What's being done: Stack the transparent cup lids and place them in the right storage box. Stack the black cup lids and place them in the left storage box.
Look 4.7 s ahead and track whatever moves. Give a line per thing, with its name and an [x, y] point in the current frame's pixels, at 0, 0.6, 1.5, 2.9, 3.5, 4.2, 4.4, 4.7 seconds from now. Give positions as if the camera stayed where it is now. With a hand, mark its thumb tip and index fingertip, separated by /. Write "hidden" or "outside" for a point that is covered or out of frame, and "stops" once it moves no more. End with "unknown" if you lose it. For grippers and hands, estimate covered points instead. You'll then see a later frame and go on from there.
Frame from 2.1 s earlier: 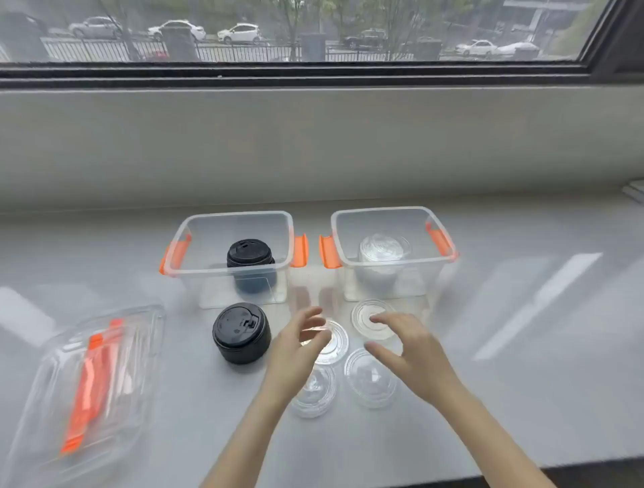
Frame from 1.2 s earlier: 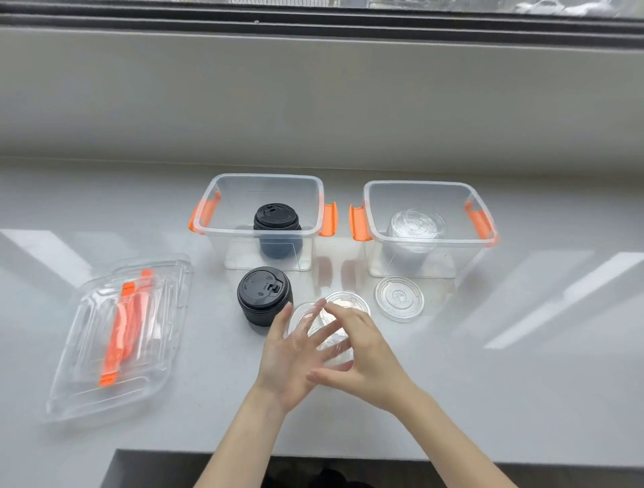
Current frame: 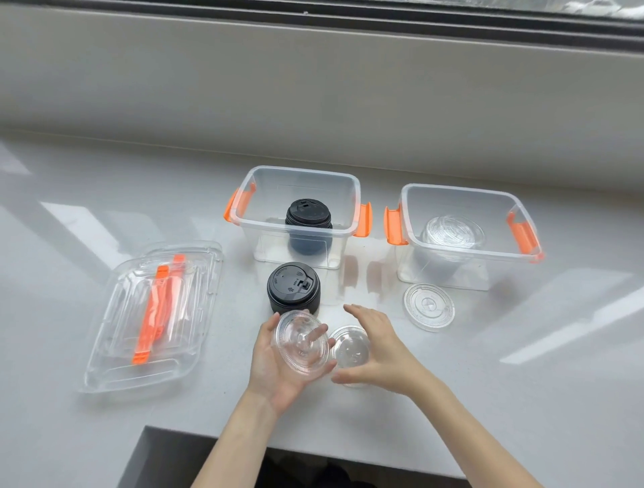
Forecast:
transparent cup lid: [302, 344] [327, 338] [373, 316] [463, 215] hidden hidden hidden hidden
transparent cup lid: [303, 341] [329, 336] [374, 316] [461, 216] hidden hidden hidden hidden
transparent cup lid: [351, 351] [336, 330] [372, 316] [458, 218] hidden hidden hidden hidden
transparent cup lid: [430, 306] [430, 306] [421, 290] [460, 214] [456, 224] stops
left hand: [288, 315]/[316, 313] [307, 305]/[339, 308] [361, 285]/[388, 298] [443, 209]/[445, 217] [440, 193]/[441, 188] [274, 283]/[267, 273] [279, 288]/[277, 281] [279, 287]/[278, 283]
right hand: [330, 378]/[342, 303] [327, 365]/[336, 287] [409, 311]/[434, 271] [488, 212]/[483, 210] [476, 203]/[472, 196] [314, 304]/[316, 267] [298, 317]/[308, 272] [285, 316]/[296, 275]

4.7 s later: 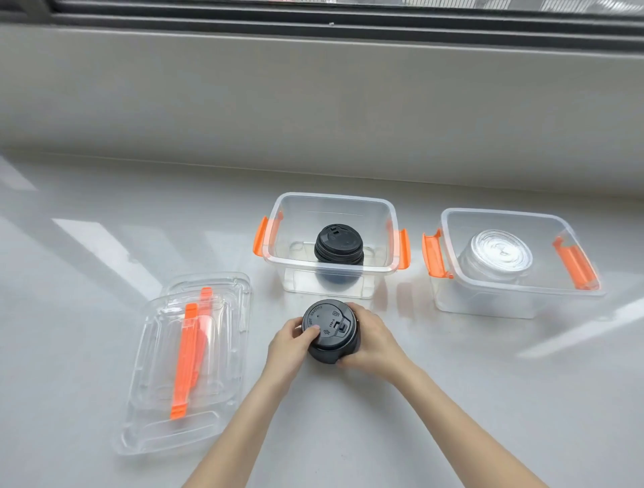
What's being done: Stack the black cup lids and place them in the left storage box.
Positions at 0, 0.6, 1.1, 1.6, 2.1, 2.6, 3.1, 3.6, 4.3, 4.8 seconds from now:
stack of black cup lids: [331, 329] [339, 210] [342, 225] [343, 228] [336, 232] stops
left hand: [318, 328]/[314, 321] [330, 200]/[324, 198] [336, 215]/[338, 219] [334, 211]/[332, 234] [333, 219]/[331, 239] [339, 223]/[333, 240] [336, 225]/[331, 240] [341, 204]/[328, 199] [496, 241]/[504, 242] [498, 234]/[483, 238]
right hand: [327, 361]/[332, 311] [343, 250]/[348, 191] [345, 243]/[350, 216] [347, 228]/[347, 229] [344, 219]/[338, 229] [350, 224]/[346, 229] [348, 225]/[344, 229] [370, 198]/[366, 201] [548, 233]/[539, 230] [524, 244]/[521, 243]

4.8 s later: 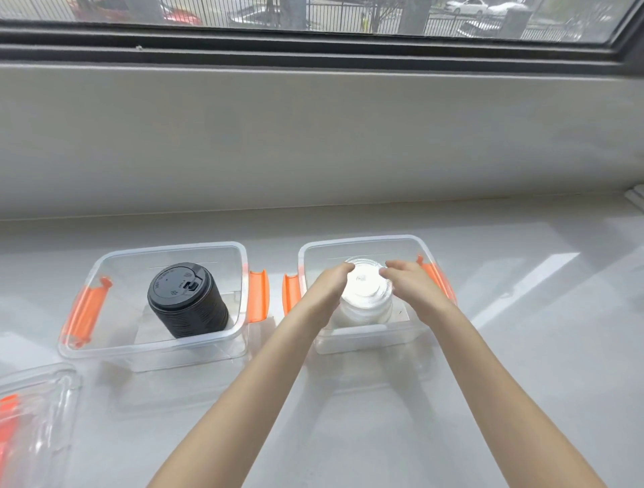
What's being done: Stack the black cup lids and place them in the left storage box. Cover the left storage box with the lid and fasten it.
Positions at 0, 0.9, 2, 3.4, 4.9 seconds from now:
clear box lid with orange handle: [20, 447] [20, 447] [20, 447] [20, 447] [131, 267]
left hand: [353, 266]/[349, 269] [359, 269]/[350, 274] [358, 265]/[349, 275] outside outside/[36, 247]
right hand: [382, 271]/[386, 268] [372, 274]/[375, 281] [370, 263]/[368, 273] [37, 438]/[28, 434] [74, 328]/[37, 310]

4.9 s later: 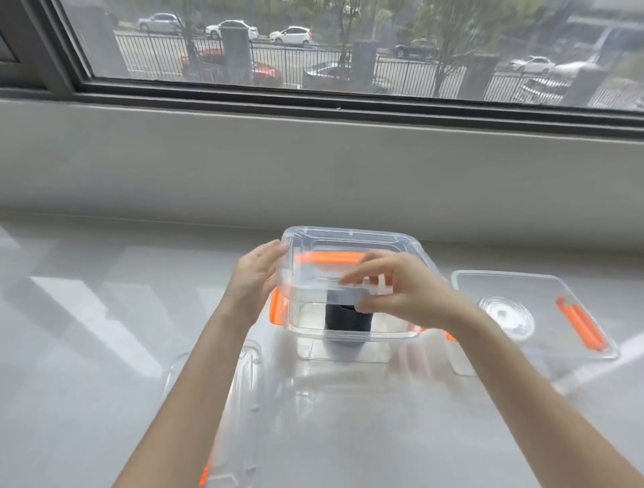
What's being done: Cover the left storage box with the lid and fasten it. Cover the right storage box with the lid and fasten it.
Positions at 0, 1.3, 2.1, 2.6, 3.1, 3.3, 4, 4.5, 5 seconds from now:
clear box lid with orange handle: [347, 270] [343, 299] stops
clear box lid with orange handle: [215, 423] [215, 423] [215, 423] [215, 423] [215, 423] [215, 423] [215, 423] [203, 423] [197, 377]
left hand: [293, 244]/[300, 245] [293, 293]/[286, 294] [282, 286]/[279, 295] [281, 286]/[279, 294] [360, 280]/[352, 268] [438, 294]/[440, 294] [264, 380]/[275, 371] [167, 442]/[155, 421] [138, 395]/[135, 375]
right hand: [354, 305]/[336, 288] [346, 318]/[338, 306] [393, 298]/[402, 315] [408, 294]/[407, 301] [453, 292]/[443, 285] [526, 299]/[509, 297] [349, 359]/[344, 362] [256, 416]/[260, 407] [252, 377]/[252, 363]

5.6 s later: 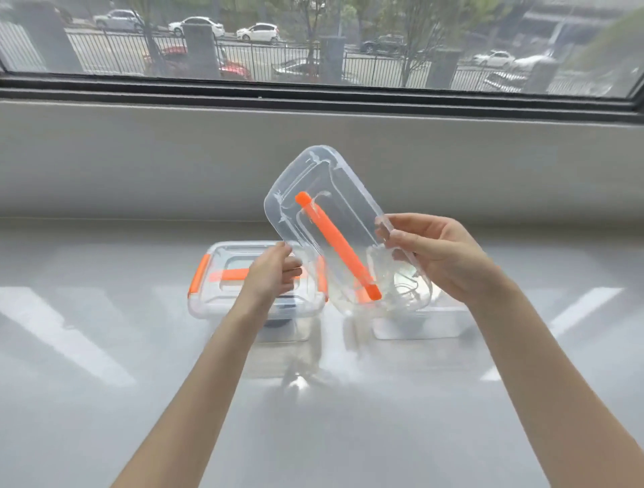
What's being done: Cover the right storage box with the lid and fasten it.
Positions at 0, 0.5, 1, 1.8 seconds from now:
clear box lid with orange handle: [340, 241] [430, 262] [433, 273] [426, 274]
left hand: [289, 244]/[302, 247] [390, 257]/[387, 258] [386, 276]/[379, 273] [376, 271]/[366, 269]
right hand: [391, 238]/[374, 224] [457, 299]/[444, 287] [454, 314]/[445, 304] [473, 277]/[486, 279]

